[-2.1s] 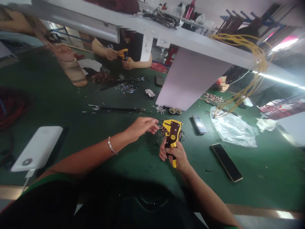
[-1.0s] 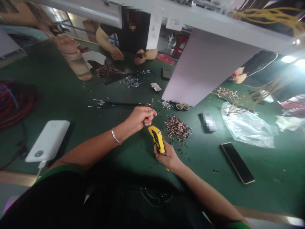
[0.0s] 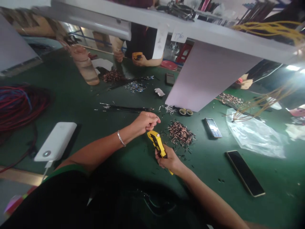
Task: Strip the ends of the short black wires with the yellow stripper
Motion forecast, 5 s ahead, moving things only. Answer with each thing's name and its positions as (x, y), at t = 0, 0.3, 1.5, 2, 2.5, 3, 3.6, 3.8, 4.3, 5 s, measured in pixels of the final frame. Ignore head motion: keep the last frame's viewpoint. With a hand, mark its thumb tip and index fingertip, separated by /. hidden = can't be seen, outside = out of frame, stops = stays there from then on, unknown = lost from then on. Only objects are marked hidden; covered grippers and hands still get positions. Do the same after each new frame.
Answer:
yellow and black wire stripper: (159, 146) (159, 146) (164, 148) (164, 146) (164, 145) (162, 143) (162, 147) (164, 146) (160, 149) (176, 141)
right hand: (160, 161)/(157, 154) (160, 162)/(157, 156) (162, 165)/(160, 156) (162, 163)/(161, 153) (160, 160)/(161, 152) (162, 159)/(161, 150) (162, 164)/(159, 153) (162, 164)/(159, 152) (158, 167)/(155, 157) (168, 155)/(168, 145)

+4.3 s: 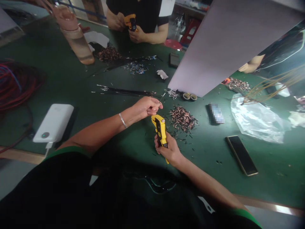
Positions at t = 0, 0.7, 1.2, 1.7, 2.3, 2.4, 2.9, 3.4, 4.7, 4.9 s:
yellow and black wire stripper: (161, 132) (178, 124) (151, 136) (145, 144) stops
short black wire: (160, 103) (157, 99) (153, 92) (153, 91) (156, 92) (157, 95) (159, 96) (158, 97) (167, 120) (164, 109)
left hand: (160, 107)/(161, 108) (158, 103)/(159, 104) (155, 94)/(156, 97) (154, 93)/(156, 97) (157, 95)/(158, 98) (158, 96)/(160, 99) (161, 98)/(162, 100) (161, 97)/(162, 99) (162, 119)/(166, 123) (162, 110)/(164, 113)
right hand: (159, 149)/(156, 140) (169, 138)/(170, 129) (158, 146)/(155, 134) (149, 145)/(145, 136) (156, 117)/(155, 114) (154, 116)/(152, 116) (160, 118)/(159, 119) (165, 119)/(163, 121) (169, 125)/(169, 128) (158, 142)/(156, 137)

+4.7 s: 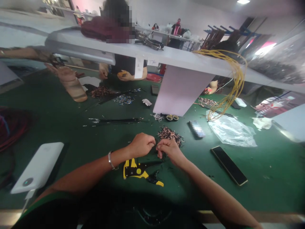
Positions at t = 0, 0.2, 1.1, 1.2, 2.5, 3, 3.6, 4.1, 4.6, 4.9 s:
yellow and black wire stripper: (140, 172) (140, 171) (165, 147) (163, 148) (168, 149) (166, 148) (165, 148) (164, 149) stops
short black wire: (155, 144) (152, 134) (145, 124) (145, 125) (151, 134) stops
left hand: (151, 143)/(155, 147) (150, 135)/(152, 138) (144, 125)/(144, 127) (145, 126)/(145, 128) (149, 133)/(150, 137) (149, 135)/(151, 138) stops
right hand: (158, 148)/(158, 152) (151, 168)/(148, 162) (167, 155)/(161, 147) (166, 156)/(160, 148) (165, 165)/(160, 150) (166, 165)/(159, 150) (166, 164)/(157, 151) (164, 164)/(157, 153) (159, 160)/(157, 153) (157, 160)/(157, 154)

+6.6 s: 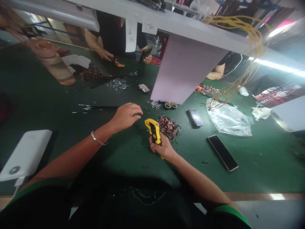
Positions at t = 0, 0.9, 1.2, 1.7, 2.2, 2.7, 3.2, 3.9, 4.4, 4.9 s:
yellow and black wire stripper: (155, 134) (153, 138) (152, 140) (146, 144) (146, 146) (147, 147) (147, 149) (154, 141) stops
left hand: (140, 115)/(142, 116) (142, 110)/(144, 110) (140, 109)/(141, 109) (144, 114)/(144, 116) (145, 119)/(145, 120) (144, 119)/(144, 119) (144, 121)/(144, 123) (141, 119)/(141, 117) stops

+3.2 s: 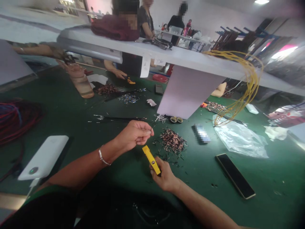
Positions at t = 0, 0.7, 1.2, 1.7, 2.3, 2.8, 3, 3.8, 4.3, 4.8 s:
yellow and black wire stripper: (152, 161) (160, 154) (160, 154) (160, 155) (160, 153) (166, 154) (167, 153) (167, 161) (179, 155) (150, 165)
short black wire: (152, 128) (149, 124) (148, 125) (149, 125) (147, 126) (152, 128) (153, 129) (152, 131) (147, 123) (147, 120)
left hand: (152, 132)/(152, 135) (149, 130)/(149, 129) (149, 130)/(149, 129) (150, 131)/(149, 130) (149, 131)/(149, 130) (149, 133)/(149, 131) (150, 134)/(150, 132) (153, 136)/(152, 135) (147, 128)/(147, 128) (147, 124)/(147, 126)
right hand: (153, 172)/(153, 170) (154, 167)/(155, 163) (154, 167)/(155, 164) (155, 167)/(156, 163) (157, 167)/(157, 160) (161, 172)/(159, 163) (162, 171)/(159, 162) (165, 185)/(160, 172) (173, 170)/(172, 161) (152, 172)/(151, 162)

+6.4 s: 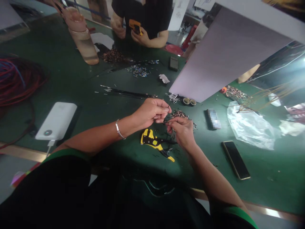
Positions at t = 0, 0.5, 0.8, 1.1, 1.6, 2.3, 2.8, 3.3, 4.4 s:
yellow and black wire stripper: (156, 142) (156, 142) (156, 142) (156, 142) (156, 142) (156, 142) (156, 141) (189, 127) (177, 132)
short black wire: (169, 109) (172, 115) (170, 112) (165, 106) (178, 126) (170, 117) (166, 114) (165, 107) (164, 115)
left hand: (170, 112)/(170, 112) (172, 117)/(172, 118) (170, 113)/(171, 113) (166, 103)/(166, 107) (174, 125)/(175, 129) (169, 116)/(169, 118) (165, 114)/(164, 116) (163, 107)/(161, 110) (162, 115)/(163, 117)
right hand: (170, 124)/(167, 125) (167, 122)/(170, 128) (170, 122)/(170, 127) (177, 124)/(177, 128) (184, 127)/(184, 130) (169, 142)/(169, 138) (163, 150)/(160, 137) (193, 134)/(185, 125) (174, 146)/(168, 132)

